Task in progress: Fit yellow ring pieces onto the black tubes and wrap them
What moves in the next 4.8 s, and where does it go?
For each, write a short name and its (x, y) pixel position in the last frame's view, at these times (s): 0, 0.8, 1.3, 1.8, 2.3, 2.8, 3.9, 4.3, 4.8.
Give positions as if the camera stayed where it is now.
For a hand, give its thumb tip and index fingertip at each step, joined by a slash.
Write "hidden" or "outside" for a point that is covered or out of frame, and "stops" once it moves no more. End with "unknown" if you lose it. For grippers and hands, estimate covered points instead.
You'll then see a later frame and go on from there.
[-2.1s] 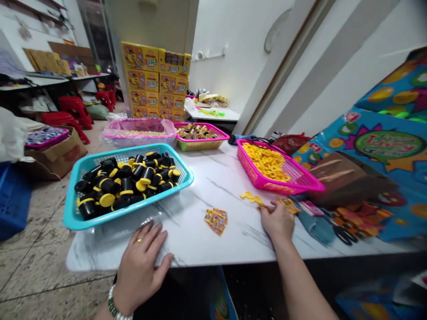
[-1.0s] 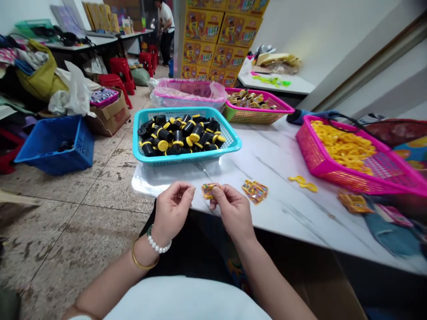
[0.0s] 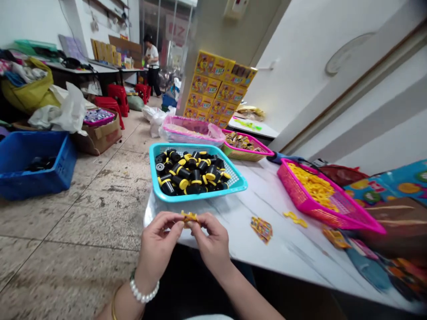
orange printed wrapper sleeve: (189, 218) (186, 220) (244, 199) (275, 190) (271, 190) (258, 190) (256, 191) (269, 189) (267, 195)
black tube with yellow cap: hidden hidden (232, 167) (291, 174) (290, 187) (276, 186) (272, 189) (280, 187) (271, 196)
left hand: (182, 221)/(183, 219) (185, 220)/(183, 226) (248, 196)/(235, 199) (273, 187)/(270, 188) (267, 189)/(269, 188) (253, 190)/(254, 188) (253, 189)/(252, 189) (262, 187)/(256, 188) (278, 193)/(269, 194)
right hand: (192, 219)/(190, 225) (196, 217)/(196, 222) (229, 170)/(228, 162) (301, 171)/(287, 170) (297, 183)/(287, 181) (281, 183)/(278, 183) (275, 188)/(274, 188) (282, 189)/(278, 184) (277, 198)/(273, 193)

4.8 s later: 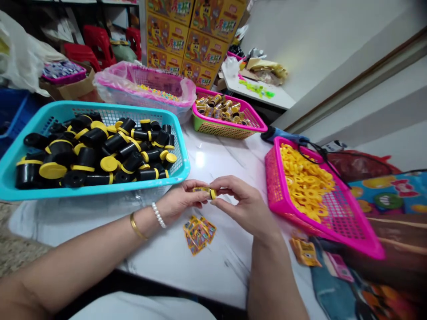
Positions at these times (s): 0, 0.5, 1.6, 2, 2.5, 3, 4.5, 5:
pink and green basket of wrapped tubes: (227, 115) (227, 115) (227, 115) (227, 115) (227, 115) (226, 115) hidden (224, 137)
left hand: (213, 192)/(211, 189) (211, 189)/(206, 188) (203, 177)/(202, 196) (199, 175)/(204, 193) (197, 177)/(203, 187) (215, 190)/(210, 198) unknown
right hand: (214, 197)/(211, 190) (205, 192)/(208, 188) (207, 195)/(202, 186) (200, 198)/(199, 173) (230, 126)/(224, 129) (216, 126)/(221, 125) unknown

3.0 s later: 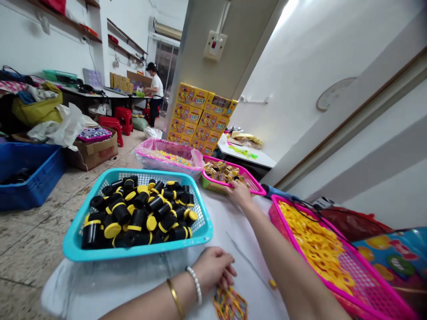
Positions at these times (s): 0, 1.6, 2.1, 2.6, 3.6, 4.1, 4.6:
pink and green basket of wrapped tubes: (229, 179) hidden (237, 195) stops
orange printed wrapper sleeve: hidden hidden hidden hidden (178, 298) (163, 296) (137, 301)

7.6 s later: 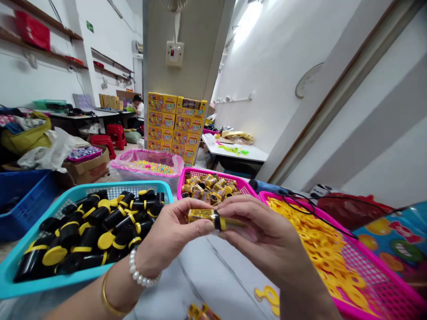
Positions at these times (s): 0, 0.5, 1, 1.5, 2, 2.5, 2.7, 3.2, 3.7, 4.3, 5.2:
orange printed wrapper sleeve: (202, 217) (196, 206) (194, 203) (194, 196) (201, 209) (190, 204) (190, 204) (191, 210) (185, 220) (210, 193) hidden
black tube with yellow cap: (215, 220) (201, 207) (199, 204) (199, 198) (205, 211) (195, 206) (194, 205) (194, 213) (187, 222) (212, 194) hidden
left hand: (219, 222)/(214, 209) (205, 205)/(205, 208) (204, 207)/(203, 201) (203, 201)/(197, 204) (206, 216)/(209, 205) (203, 202)/(199, 201) (202, 201)/(197, 198) (202, 202)/(195, 207) (186, 186)/(187, 219) (196, 190)/(195, 208) (185, 311)/(187, 319)
right hand: (221, 225)/(220, 215) (205, 218)/(208, 207) (199, 211)/(207, 205) (201, 208)/(206, 202) (212, 203)/(208, 213) (195, 213)/(200, 206) (194, 211)/(199, 208) (201, 210)/(200, 213) (186, 226)/(190, 219) (211, 203)/(214, 188) (195, 221)/(192, 220)

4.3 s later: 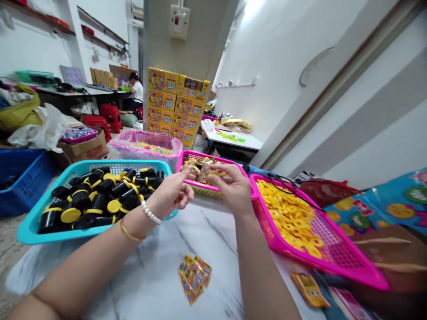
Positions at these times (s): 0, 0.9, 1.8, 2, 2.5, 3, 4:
orange printed wrapper sleeve: hidden (188, 269) (152, 245) (147, 240) (154, 225) (121, 247) (182, 161)
left hand: (199, 163)/(196, 181) (183, 261)/(185, 267) (146, 239)/(148, 229) (139, 230)/(139, 219) (128, 235)/(138, 237) (121, 244)/(123, 244) (181, 157)/(178, 159)
right hand: (210, 178)/(213, 165) (195, 193)/(193, 192) unknown

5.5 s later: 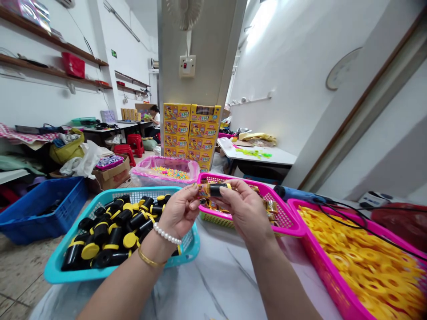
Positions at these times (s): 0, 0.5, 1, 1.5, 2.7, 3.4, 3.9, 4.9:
orange printed wrapper sleeve: (204, 190) (207, 189) (202, 191) (198, 195) (206, 205) hidden hidden hidden
black tube with yellow cap: (219, 189) (220, 189) (207, 194) (203, 193) (209, 207) hidden hidden hidden
orange printed wrapper sleeve: hidden hidden hidden hidden hidden hidden outside (150, 247)
left hand: (203, 185)/(197, 190) (204, 181)/(199, 182) (208, 185)/(204, 188) (198, 179)/(200, 193) (205, 187)/(199, 205) (227, 278)/(221, 275) outside (144, 253)/(146, 254)
right hand: (219, 186)/(224, 186) (211, 194)/(221, 184) (208, 204)/(210, 187) (212, 201)/(209, 189) (207, 211)/(204, 192) (236, 188)/(242, 179) (217, 193)/(217, 198) (145, 252)/(153, 266)

